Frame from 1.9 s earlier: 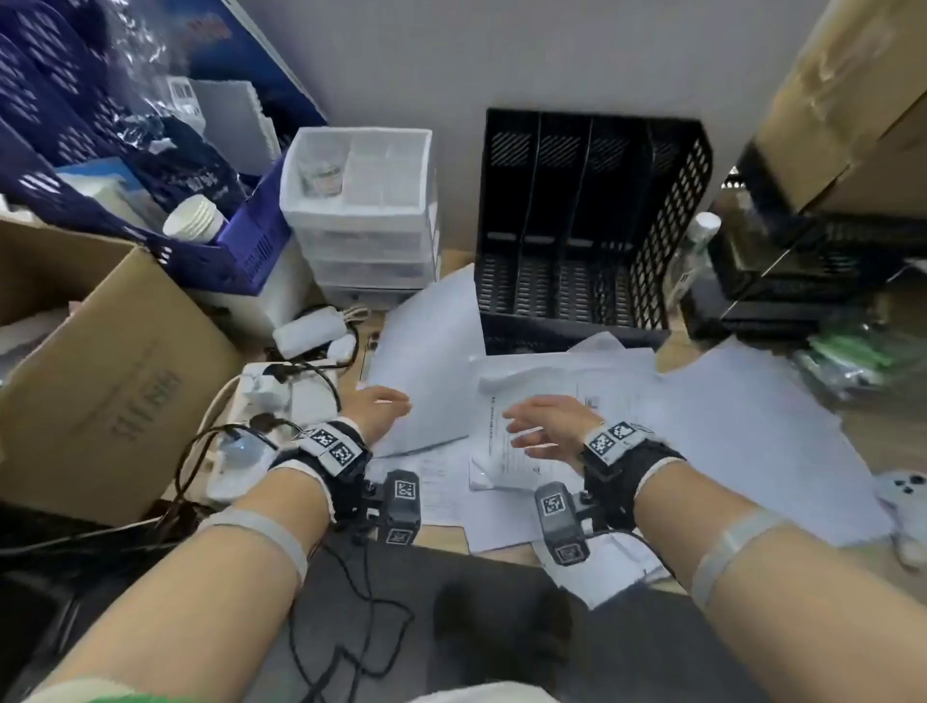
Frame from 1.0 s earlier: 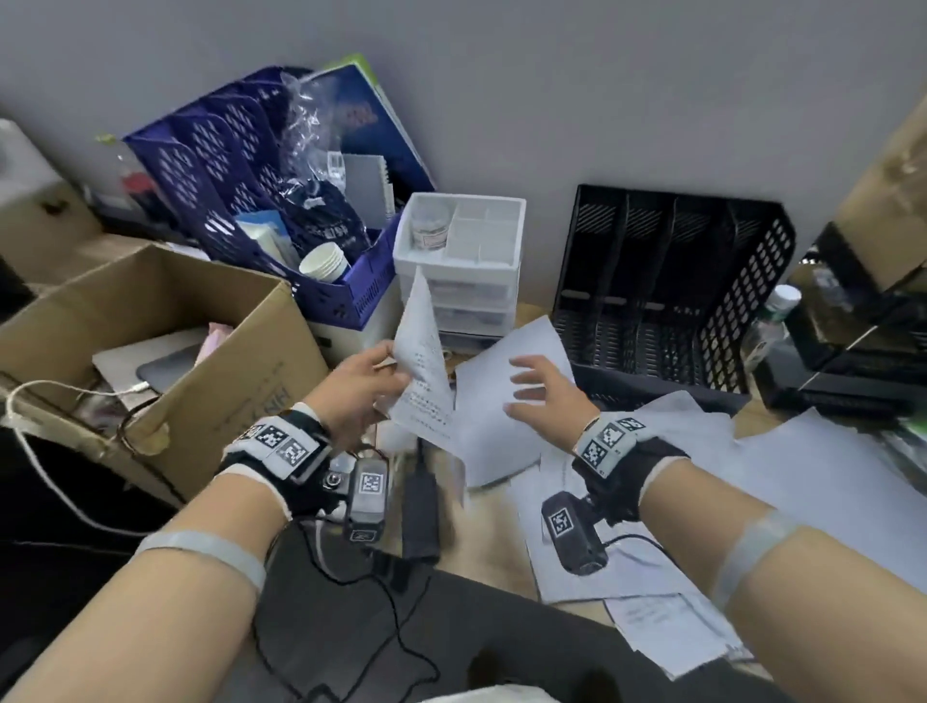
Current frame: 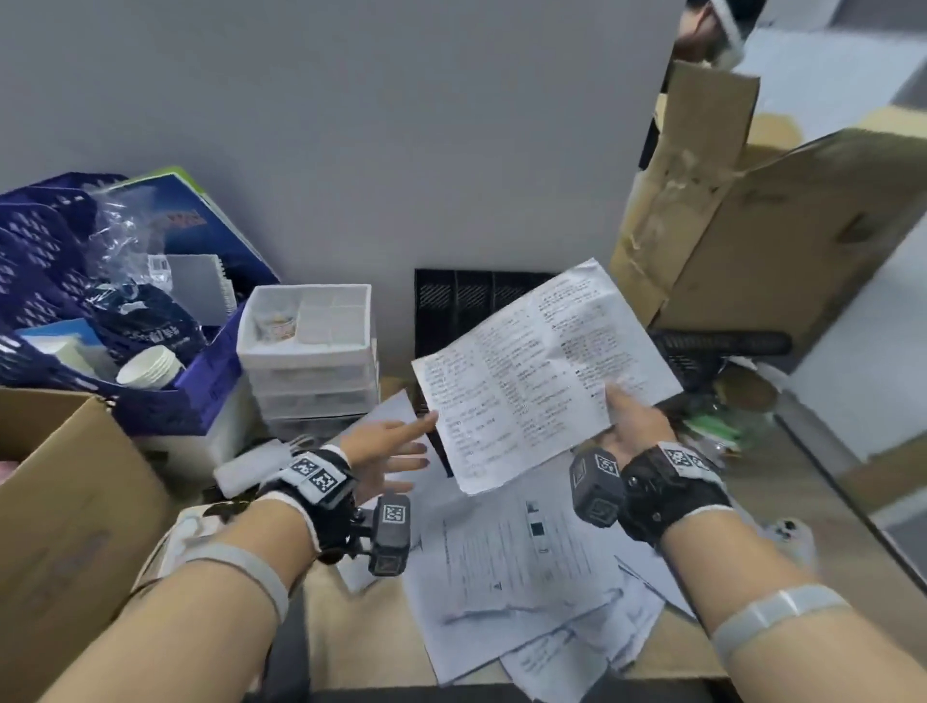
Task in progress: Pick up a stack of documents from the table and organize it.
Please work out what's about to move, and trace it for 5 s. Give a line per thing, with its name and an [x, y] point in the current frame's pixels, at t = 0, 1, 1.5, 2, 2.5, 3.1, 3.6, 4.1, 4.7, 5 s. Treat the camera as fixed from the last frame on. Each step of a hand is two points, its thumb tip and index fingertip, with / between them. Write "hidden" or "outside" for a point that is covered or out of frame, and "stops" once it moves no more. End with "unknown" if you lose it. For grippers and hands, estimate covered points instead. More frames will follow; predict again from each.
handwritten note sheets: [539, 374] [471, 477] [488, 465] [499, 443] [538, 481] [527, 539] [541, 543] [495, 520] [514, 510] [534, 473]
stack of highlighted note sheets: hidden hidden hidden [696, 410] [715, 447] [671, 579] [617, 438] [600, 560] [623, 564] [595, 511]
stack of printed test papers with pictures: [514, 544] [514, 544] [570, 522] [557, 573] stops
left hand: [445, 416]/[425, 429] [432, 515]/[425, 512] [446, 500]/[439, 497] [462, 475]/[457, 466] [507, 501]/[498, 495] [479, 572]/[480, 548] [493, 552]/[492, 548] [498, 526]/[501, 542] [489, 529]/[493, 526] [541, 456]/[538, 483]
right hand: [600, 388]/[597, 393] [609, 623]/[611, 642] [621, 530]/[616, 533] [787, 396]/[770, 398] [791, 490]/[793, 482] [744, 612]/[726, 596] [725, 516]/[716, 503] [704, 577]/[695, 564] [705, 511]/[677, 497] [581, 447]/[564, 439]

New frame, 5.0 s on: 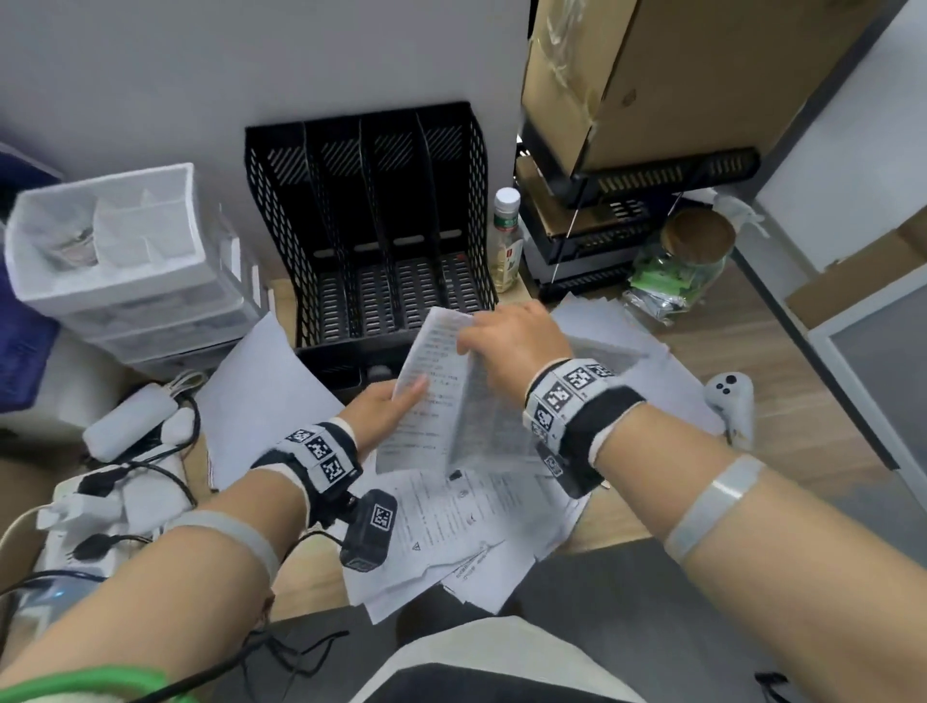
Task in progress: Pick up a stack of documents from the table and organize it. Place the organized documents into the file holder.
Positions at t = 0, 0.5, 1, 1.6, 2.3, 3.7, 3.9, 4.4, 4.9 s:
stack of highlighted note sheets: [500, 428] [410, 462] [379, 537] [360, 536] [366, 552] [585, 408] [593, 433] [638, 486] [630, 491]
white document with title cover page: [261, 399] [261, 399] [235, 416] [158, 404] [146, 419] [206, 465] stops
stack of printed test papers with pictures: [456, 510] [456, 510] [456, 510] [456, 510] [456, 510] [456, 510] [436, 512] [394, 503] [408, 522]
left hand: [434, 372]/[440, 398] [381, 469]/[385, 455] [304, 525]/[311, 512] [295, 500]/[300, 500] [301, 506]/[308, 498] [424, 585]/[450, 486] [424, 579]/[447, 500] [372, 509]/[368, 515] [393, 625]/[419, 515]
right hand: [479, 355]/[460, 347] [395, 389]/[390, 368] [288, 406]/[308, 379] [229, 458]/[185, 443] [198, 469]/[165, 434] [630, 466]/[637, 478] [636, 495]/[644, 501] [649, 567]/[656, 564] [645, 582]/[644, 574]

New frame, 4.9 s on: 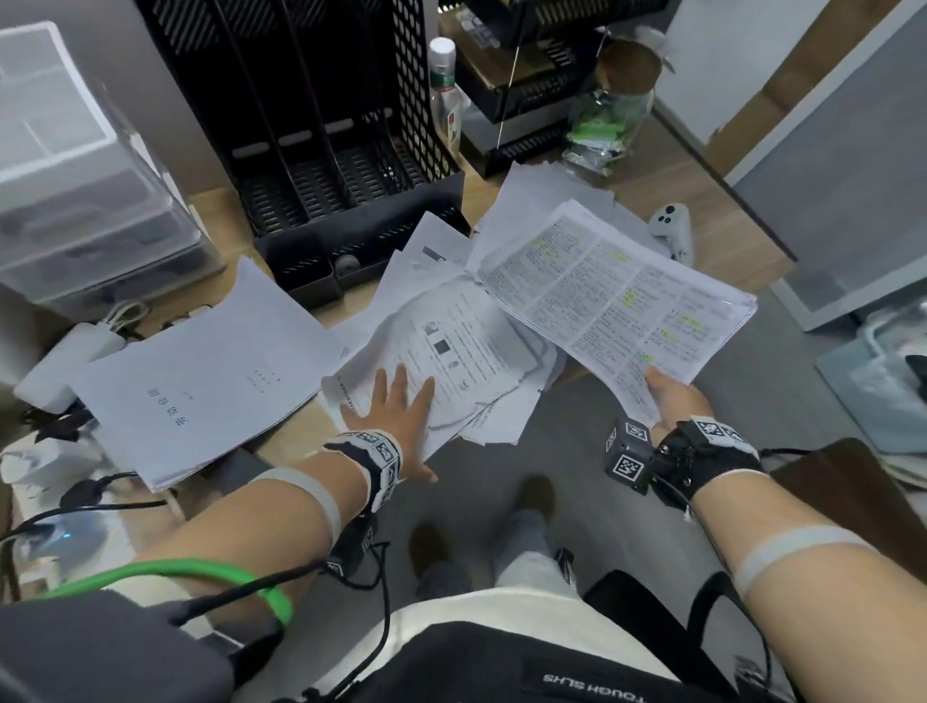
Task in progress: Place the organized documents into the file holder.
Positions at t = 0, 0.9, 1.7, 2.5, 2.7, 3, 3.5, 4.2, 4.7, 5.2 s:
stack of highlighted note sheets: [616, 304] [611, 274] [671, 301] [675, 286] [682, 290] [675, 289] [671, 276] [659, 262] [523, 268] [445, 267]
stack of printed test papers with pictures: [442, 348] [328, 310] [300, 342] stops
printed sheets with bold text: [511, 377] [511, 377] [511, 377] [500, 317] [500, 325] [493, 309] [485, 304] [485, 366] stops
left hand: [432, 478]/[429, 381] [285, 359]/[316, 317] [515, 414]/[509, 352] [515, 397]/[526, 369] [511, 400]/[528, 351] [511, 354]/[503, 358] [466, 311]/[454, 320] [491, 308]/[492, 312] [440, 302]/[437, 298] [392, 326]/[387, 314]
right hand: [642, 370]/[638, 370] [626, 346]/[624, 361] [687, 373]/[680, 378] [697, 354]/[689, 352] [704, 358]/[698, 356] [696, 355]/[689, 356] [689, 343]/[684, 345] [680, 331]/[676, 330] [655, 276]/[618, 288] [545, 365]/[543, 363]

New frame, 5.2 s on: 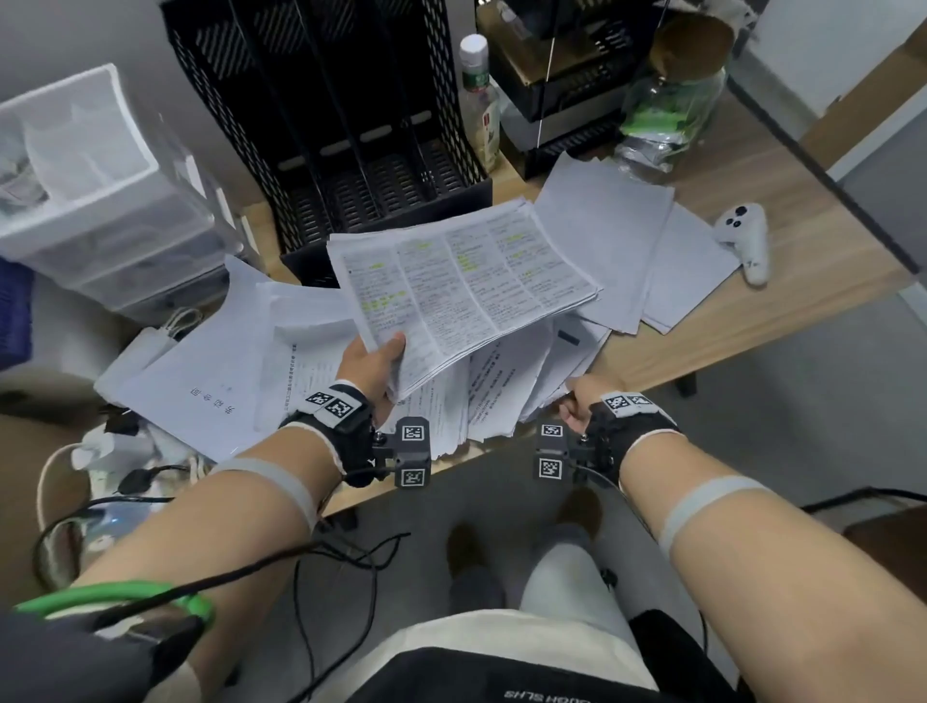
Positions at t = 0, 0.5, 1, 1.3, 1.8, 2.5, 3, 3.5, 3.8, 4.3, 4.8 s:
stack of highlighted note sheets: [461, 283] [461, 285] [463, 294] [454, 292] [464, 326] [461, 358] [468, 344] [472, 229] [470, 264] [401, 199] [211, 79]
note sheet with multicolor highlights: hidden hidden hidden [584, 317] [561, 185] [460, 355] [467, 344] hidden hidden hidden hidden
left hand: [402, 344]/[402, 330] [406, 339]/[406, 328] [403, 346]/[405, 334] [400, 338]/[401, 334] [413, 392]/[425, 357] [414, 394]/[417, 395] [433, 370]/[423, 379] [404, 279]/[384, 267] [412, 291]/[402, 294] [330, 283]/[342, 280] [219, 240]/[236, 196]
right hand: [569, 389]/[566, 387] [554, 370]/[558, 385] [533, 373]/[541, 381] [565, 327]/[571, 340] [589, 151]/[586, 150] [449, 431]/[456, 452] [548, 349]/[569, 323] [562, 202]/[559, 193] [553, 263]/[542, 244] [452, 86]/[462, 107] [149, 58]/[223, 42]

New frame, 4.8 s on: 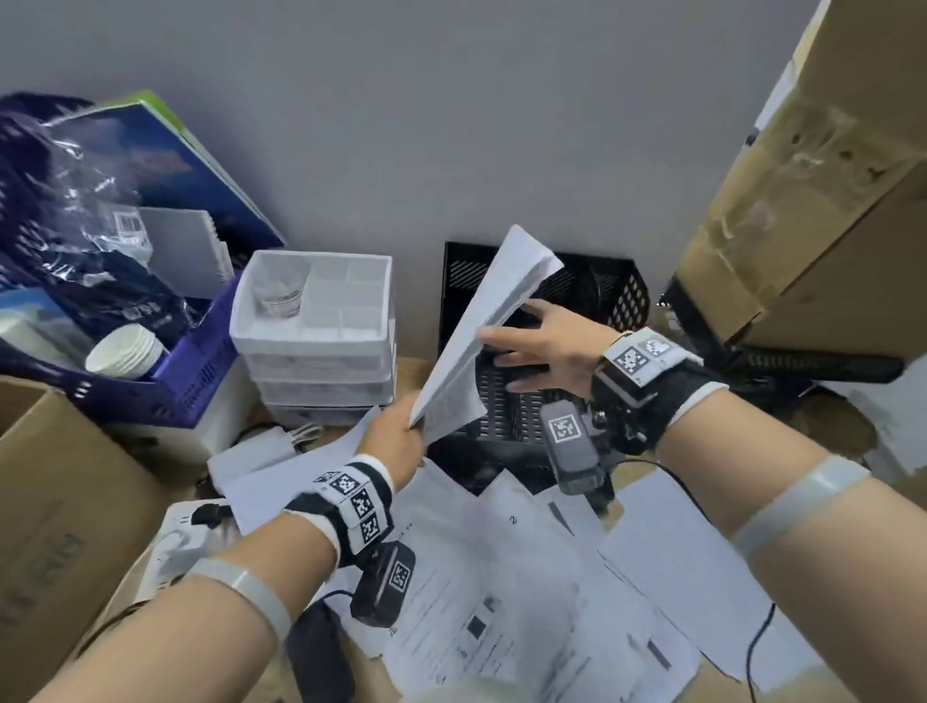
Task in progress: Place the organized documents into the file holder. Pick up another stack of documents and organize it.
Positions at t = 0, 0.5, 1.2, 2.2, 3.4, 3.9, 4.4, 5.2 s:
stack of highlighted note sheets: [481, 330] [477, 301] [478, 297] [489, 304] [474, 358] stops
stack of printed test papers with pictures: [463, 602] [463, 602] [463, 602] [463, 602] [459, 608] [451, 616] [510, 544] [571, 516]
left hand: [409, 424]/[438, 396] [443, 426]/[429, 370] [448, 436]/[427, 357] [460, 422]/[444, 372] [404, 491]/[382, 479] [391, 546]/[395, 539] [467, 448]/[455, 442] [458, 477]/[475, 479]
right hand: [476, 336]/[503, 315] [479, 289]/[485, 277] [493, 295]/[501, 278] [517, 287]/[501, 271] [519, 520]/[521, 516] [551, 616]/[582, 559] [583, 499]/[584, 492] [658, 527]/[650, 533]

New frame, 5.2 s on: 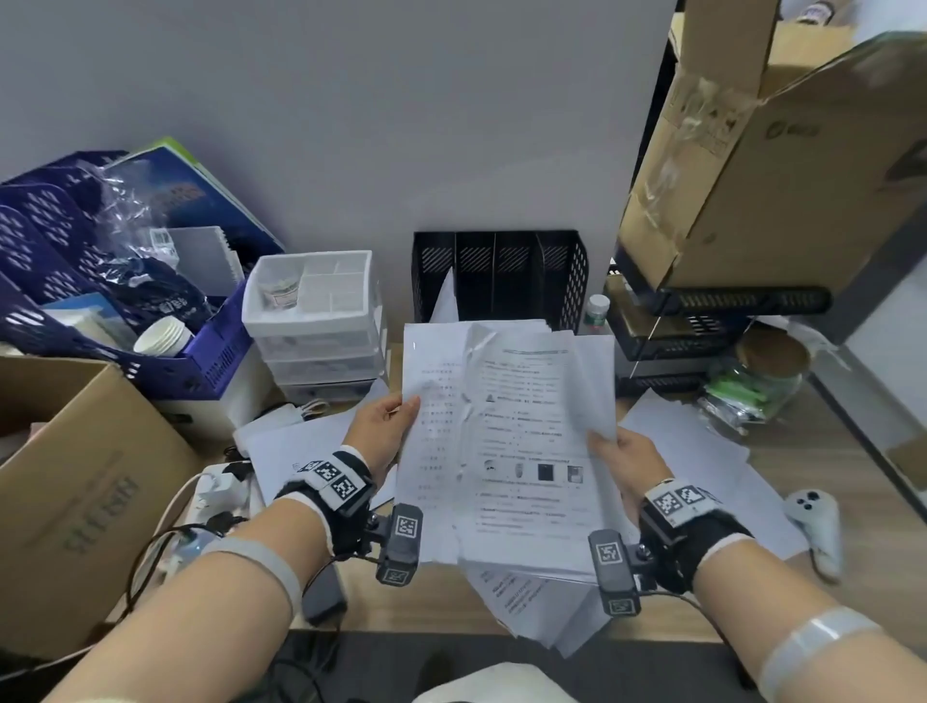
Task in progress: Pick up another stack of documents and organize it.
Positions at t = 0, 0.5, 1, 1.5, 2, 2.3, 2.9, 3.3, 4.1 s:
stack of printed test papers with pictures: [533, 446] [583, 442] [606, 473] [478, 528] [417, 533] [433, 546] [454, 489] [486, 438] [513, 421]
typed letter sheet: [432, 435] [426, 447] [360, 485] [330, 435] stops
printed sheets with bold text: [524, 602] [524, 602] [524, 602] [516, 556] [511, 525] [513, 523] [546, 477] [570, 410] hidden
left hand: [417, 399]/[431, 400] [367, 419]/[384, 410] [306, 473]/[302, 473] [436, 487]/[440, 489] [378, 498]/[374, 506] [391, 511]/[393, 518] [414, 462]/[425, 464] [435, 411]/[451, 410] [458, 392]/[466, 378]
right hand: [586, 429]/[582, 437] [623, 439]/[618, 444] [643, 484]/[649, 487] [519, 508]/[524, 509] [555, 532]/[572, 490] [531, 537]/[552, 477] [605, 469]/[587, 464] [630, 428]/[612, 415] [557, 439]/[561, 418]

